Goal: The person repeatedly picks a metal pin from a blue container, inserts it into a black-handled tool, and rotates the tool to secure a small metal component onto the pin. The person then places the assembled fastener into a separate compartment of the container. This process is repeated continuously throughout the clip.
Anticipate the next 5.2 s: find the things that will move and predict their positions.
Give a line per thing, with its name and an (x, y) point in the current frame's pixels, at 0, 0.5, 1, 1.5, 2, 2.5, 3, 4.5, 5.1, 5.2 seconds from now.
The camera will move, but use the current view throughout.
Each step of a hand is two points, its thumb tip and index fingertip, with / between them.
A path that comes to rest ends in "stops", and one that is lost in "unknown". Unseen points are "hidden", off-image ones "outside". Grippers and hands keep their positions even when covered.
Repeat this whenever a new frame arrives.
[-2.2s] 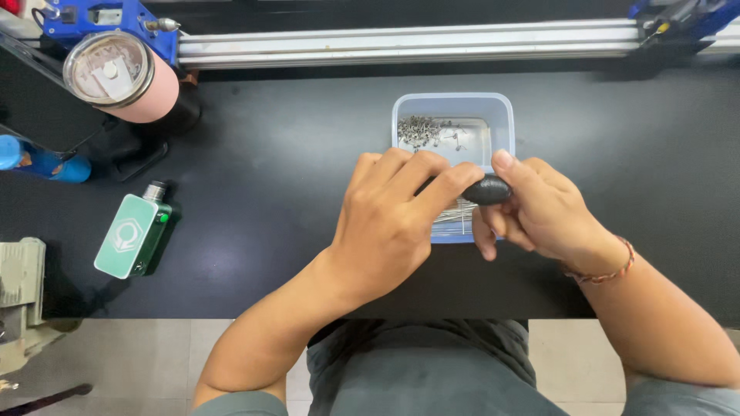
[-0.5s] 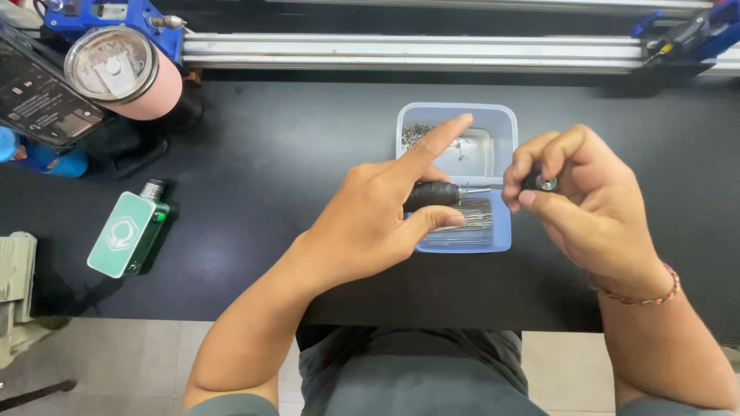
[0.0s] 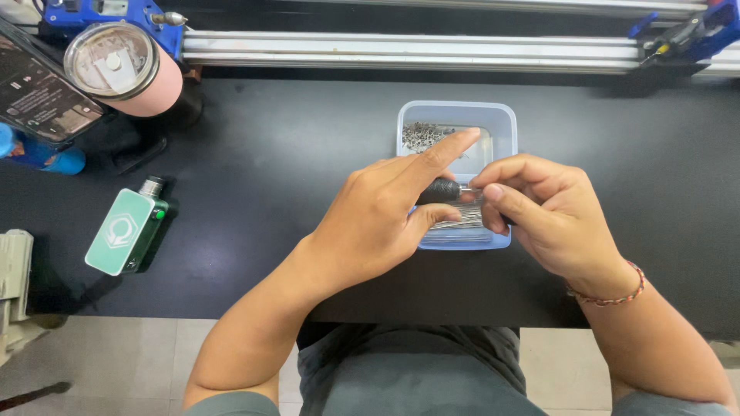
black-handled tool with metal shaft: (439, 191) (428, 187) (417, 184) (437, 226) (438, 198) (434, 194) (441, 195) (445, 199) (459, 207) (442, 202)
black oval winding knob: (508, 216) (518, 197) (522, 197) (527, 197) (532, 197) (468, 192) (483, 191) (486, 199) (488, 211) (496, 205)
thin metal pin: hidden hidden hidden hidden hidden (445, 191) (458, 193) (457, 200) (464, 209) (467, 204)
left hand: (457, 211)/(471, 142) (381, 143)/(413, 112) (425, 201)/(446, 154) (455, 253)/(464, 225) (432, 201)/(444, 189) (432, 196)/(440, 183) (439, 194)/(449, 176) (437, 188)/(460, 158) (425, 184)/(475, 161) (459, 215)/(467, 144)
right hand: (489, 189)/(475, 187) (476, 176)/(483, 187) (475, 226)/(482, 227) (480, 200)/(470, 215) (498, 198)/(498, 167) (478, 208)/(481, 187) (489, 205)/(475, 182) (484, 218)/(493, 182) (476, 235)/(493, 192) (479, 227)/(497, 191)

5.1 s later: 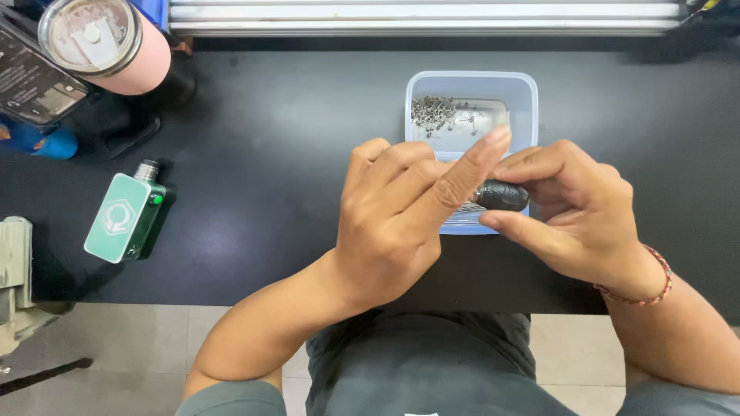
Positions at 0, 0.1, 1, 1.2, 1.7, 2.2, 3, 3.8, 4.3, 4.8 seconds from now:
black-handled tool with metal shaft: (472, 194) (452, 187) (441, 194) (443, 192) (415, 141) (425, 202) (447, 215) (441, 178) (441, 185) (429, 184)
black oval winding knob: (503, 195) (512, 189) hidden hidden hidden (545, 196) (545, 184) (474, 175) (491, 181) (500, 188)
thin metal pin: hidden hidden hidden hidden hidden (483, 187) (485, 172) (450, 177) (462, 184) (475, 201)
left hand: (434, 168)/(491, 141) (471, 201)/(483, 121) (463, 213)/(468, 142) (463, 209)/(470, 141) (413, 151)/(429, 103) (439, 220)/(451, 191) (463, 232)/(479, 209) (430, 175)/(443, 168) (448, 185)/(445, 171) (439, 173)/(473, 170)
right hand: (488, 222)/(509, 175) (493, 213)/(513, 174) (493, 198)/(485, 187) (496, 197)/(494, 183) (502, 203)/(504, 216) (494, 189)/(511, 190) (485, 188)/(485, 196) (493, 185)/(488, 172) (497, 214)/(482, 164) (498, 228)/(511, 174)

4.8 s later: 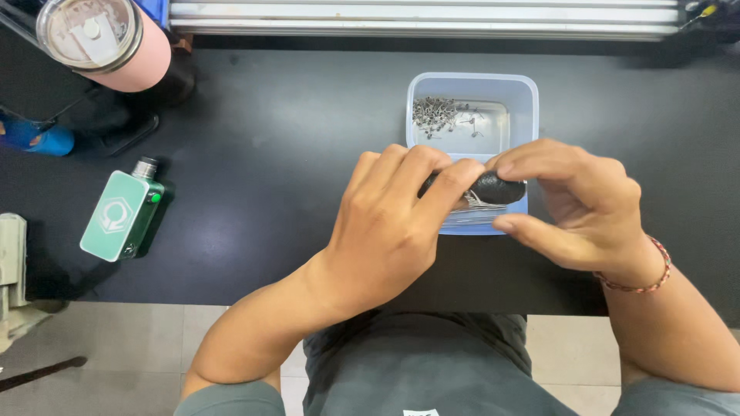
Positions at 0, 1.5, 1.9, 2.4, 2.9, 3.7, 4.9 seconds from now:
black-handled tool with metal shaft: (430, 183) (457, 188) (464, 218) (468, 220) (472, 216) (423, 156) (443, 187)
black oval winding knob: (499, 187) (524, 195) (538, 215) hidden hidden hidden (530, 183)
thin metal pin: (475, 200) hidden (498, 217) (488, 217) (493, 213) hidden hidden
left hand: (440, 172)/(474, 169) (446, 183)/(502, 171) (493, 243)/(502, 139) (481, 235)/(497, 167) (474, 219)/(500, 168) (428, 174)/(451, 116) (446, 190)/(454, 175)
right hand: (498, 227)/(511, 173) (534, 219)/(531, 165) (513, 244)/(531, 195) (515, 219)/(492, 218) (513, 220)/(509, 201) (503, 201)/(499, 214) (515, 203)/(509, 188)

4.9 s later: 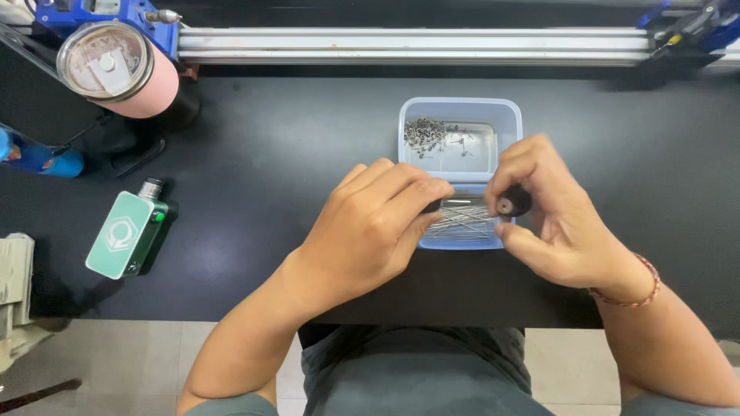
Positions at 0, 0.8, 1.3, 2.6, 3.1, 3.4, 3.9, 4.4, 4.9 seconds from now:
black-handled tool with metal shaft: (432, 206) (437, 206) (421, 198) (443, 202) (444, 200) (384, 141) (417, 221) (435, 229) (428, 200)
black oval winding knob: (513, 201) (484, 205) (484, 204) (496, 209) (496, 201) (507, 207) (525, 217) (529, 206) (533, 194)
thin metal pin: hidden (465, 242) (465, 213) (467, 218) (469, 200) hidden hidden hidden hidden
thin metal pin: hidden hidden hidden hidden hidden hidden hidden (490, 184) (474, 193)
left hand: (435, 208)/(442, 194) (446, 213)/(453, 187) (426, 195)/(461, 187) (440, 198)/(481, 190) (460, 222)/(472, 139) (380, 152)/(399, 96) (431, 243)/(451, 206) (451, 249)/(462, 226) (434, 208)/(440, 191)
right hand: (501, 220)/(495, 206) (498, 233)/(476, 194) (495, 241)/(499, 178) (508, 171)/(506, 251) (484, 225)/(497, 184) (456, 211)/(462, 201) (488, 210)/(492, 211) (485, 213)/(469, 218) (508, 199)/(508, 173)

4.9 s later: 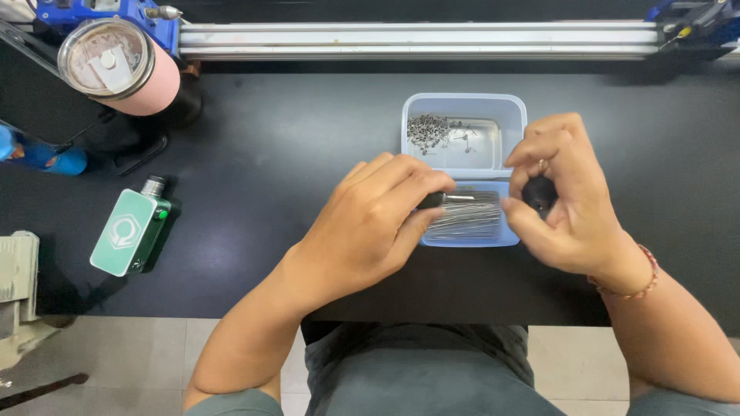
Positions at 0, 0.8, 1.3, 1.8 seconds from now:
black oval winding knob: (539, 194) (475, 201) (489, 199) (495, 206)
thin metal pin: (480, 193) (455, 207) (471, 214) (470, 220)
left hand: (438, 208)/(444, 191) (437, 213)/(454, 192) (416, 196)/(467, 181) (425, 201)/(475, 187)
right hand: (513, 198)/(514, 172) (508, 213)/(475, 216) (514, 172)/(483, 237) (515, 174)/(488, 230)

